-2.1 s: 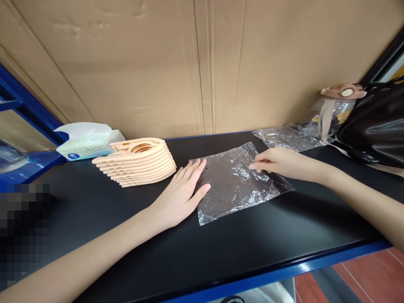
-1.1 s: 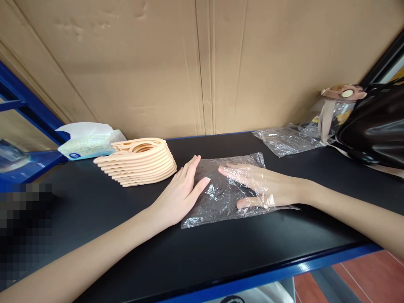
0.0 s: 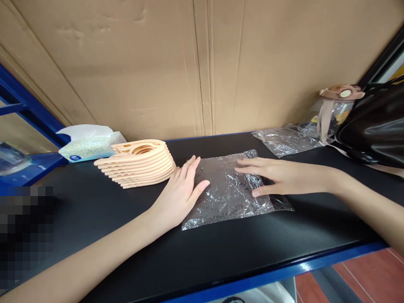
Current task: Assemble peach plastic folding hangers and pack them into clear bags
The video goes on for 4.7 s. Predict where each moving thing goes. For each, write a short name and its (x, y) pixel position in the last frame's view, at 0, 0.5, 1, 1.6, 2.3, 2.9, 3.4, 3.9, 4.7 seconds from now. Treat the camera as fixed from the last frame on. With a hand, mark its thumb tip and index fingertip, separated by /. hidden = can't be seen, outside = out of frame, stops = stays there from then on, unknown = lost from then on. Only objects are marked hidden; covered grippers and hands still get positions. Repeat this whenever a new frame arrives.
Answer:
peach folding hanger: (134, 151) (134, 151) (134, 149) (134, 148) (225, 189) (223, 182) (226, 186) (227, 192) (232, 186)
left hand: (206, 180)/(200, 159) (198, 166)/(197, 134) (133, 147)/(134, 139) (146, 158)/(136, 139) (231, 212)/(217, 162) (217, 205)/(207, 160) (221, 209)/(206, 164) (222, 222)/(207, 167) (225, 213)/(209, 162)
right hand: (254, 198)/(234, 169) (260, 197)/(239, 171) (258, 195)/(239, 173) (258, 196)/(239, 173) (244, 184)/(251, 190) (243, 173)/(251, 184) (243, 184)/(235, 174) (241, 188)/(230, 177) (242, 204)/(227, 162)

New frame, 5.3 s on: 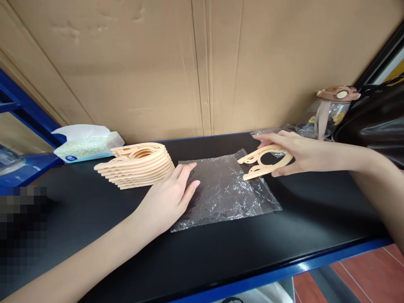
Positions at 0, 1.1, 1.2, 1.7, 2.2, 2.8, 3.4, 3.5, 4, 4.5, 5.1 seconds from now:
clear plastic bag: (221, 190) (226, 191) (226, 191) (226, 192) (226, 191) (226, 190) (225, 189) (224, 189) (225, 189) (228, 183) (228, 183)
peach folding hanger: (266, 162) (241, 171) (234, 171) (218, 171) (215, 170) (210, 171) (208, 172) (208, 171) (209, 171) (207, 167) (207, 167)
left hand: (197, 181)/(196, 166) (186, 190)/(199, 178) (186, 190)/(199, 178) (182, 193)/(210, 180) (190, 188)/(211, 178) (211, 201)/(218, 179) (212, 203)/(217, 191) (212, 203)/(217, 193) (212, 203)/(216, 193) (179, 161)/(172, 132) (143, 161)/(139, 144)
right hand: (272, 172)/(254, 138) (257, 179)/(239, 152) (252, 179)/(235, 152) (236, 175)/(232, 154) (231, 175)/(229, 158) (233, 177)/(226, 156) (234, 175)/(225, 160) (234, 175)/(225, 160) (236, 171)/(227, 159) (236, 173)/(226, 160) (238, 168)/(226, 157)

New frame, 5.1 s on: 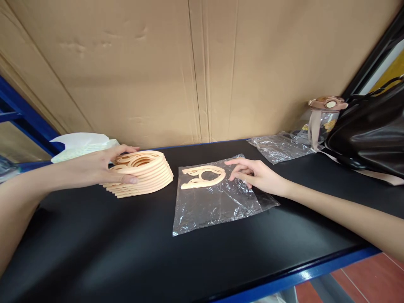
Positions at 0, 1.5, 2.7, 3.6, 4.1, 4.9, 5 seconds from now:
peach folding hanger: (136, 162) (218, 204) (216, 198) (216, 194) (221, 202) (270, 173) (268, 176)
left hand: (143, 170)/(139, 152) (216, 233)/(215, 177) (205, 214)/(209, 172) (206, 209)/(206, 174) (216, 216)/(212, 182) (186, 190)/(195, 188) (184, 191)/(195, 189)
right hand: (235, 175)/(224, 164) (239, 198)/(242, 206) (239, 192)/(244, 196) (237, 196)/(231, 179) (231, 219)/(218, 187) (278, 182)/(258, 157) (276, 186)/(256, 161)

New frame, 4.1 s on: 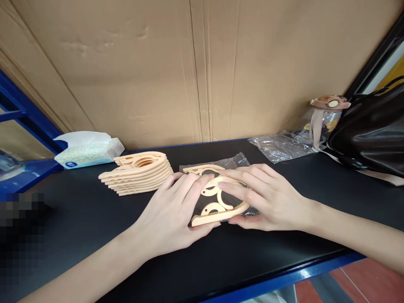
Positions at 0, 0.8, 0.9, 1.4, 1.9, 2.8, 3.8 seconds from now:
clear plastic bag: (224, 187) (220, 193) stops
peach folding hanger: (221, 201) (270, 173) (268, 175) (268, 168) (249, 186) (225, 198) (208, 200)
left hand: (216, 215)/(213, 182) (186, 189)/(196, 186) (184, 190)/(195, 188) (173, 191)/(196, 189) (186, 190)/(196, 188) (203, 213)/(197, 186) (202, 214)/(198, 185)
right hand: (231, 217)/(218, 186) (277, 182)/(259, 157) (276, 186)/(256, 161) (270, 178)/(256, 156) (258, 198)/(240, 176) (247, 207)/(228, 177) (234, 204)/(222, 173)

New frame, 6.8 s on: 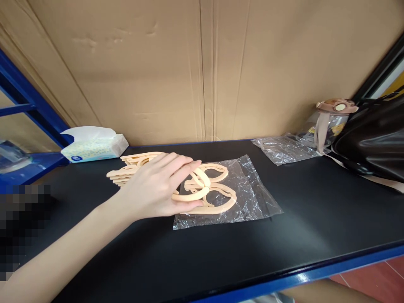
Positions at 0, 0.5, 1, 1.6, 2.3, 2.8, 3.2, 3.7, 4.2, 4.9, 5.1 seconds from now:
peach folding hanger: (186, 183) (199, 197) (207, 192) (211, 180) (214, 180) (213, 181) (215, 182) (221, 194) (261, 152) (274, 175) (261, 174)
left hand: (201, 198)/(200, 165) (217, 217)/(211, 176) (214, 214)/(211, 171) (201, 198)/(199, 158) (201, 199)/(204, 165) (200, 196)/(202, 164) (203, 198)/(203, 168) (212, 207)/(213, 180) (197, 186)/(205, 170) (202, 196)/(207, 182) (202, 197)/(207, 179)

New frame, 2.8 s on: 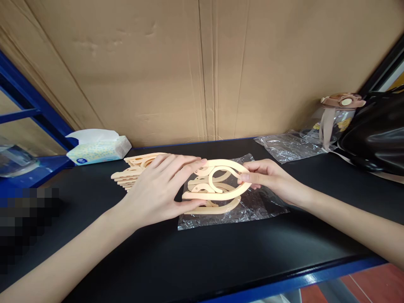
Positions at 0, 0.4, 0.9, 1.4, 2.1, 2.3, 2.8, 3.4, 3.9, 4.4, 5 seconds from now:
clear plastic bag: (228, 194) (228, 194) (228, 194) (230, 193) (230, 192) (229, 193) (236, 197) (234, 197) (234, 196) (236, 198) (238, 204)
peach folding hanger: (213, 203) (213, 203) (213, 203) (213, 203) (213, 203) (213, 203) (213, 203) (213, 203) (213, 203) (231, 211) (235, 219)
peach folding hanger: (217, 180) (219, 182) (224, 193) (265, 150) (278, 174) (265, 172) (247, 174) (243, 175) (231, 178) (224, 184) (221, 190)
left hand: (204, 195)/(205, 164) (207, 198)/(206, 167) (217, 206)/(216, 180) (201, 186)/(209, 170) (205, 196)/(210, 181) (206, 196)/(210, 178) (210, 205)/(214, 184) (195, 191)/(210, 182) (186, 189)/(203, 182) (198, 191)/(212, 189) (191, 181)/(199, 179)
right hand: (238, 177)/(243, 188) (235, 196)/(231, 155) (232, 212)/(219, 177) (264, 162)/(256, 131) (290, 186)/(261, 157) (276, 184)/(255, 160) (251, 187)/(243, 165) (251, 187)/(238, 159) (242, 190)/(234, 157) (241, 190)/(229, 159) (243, 192)/(228, 163)

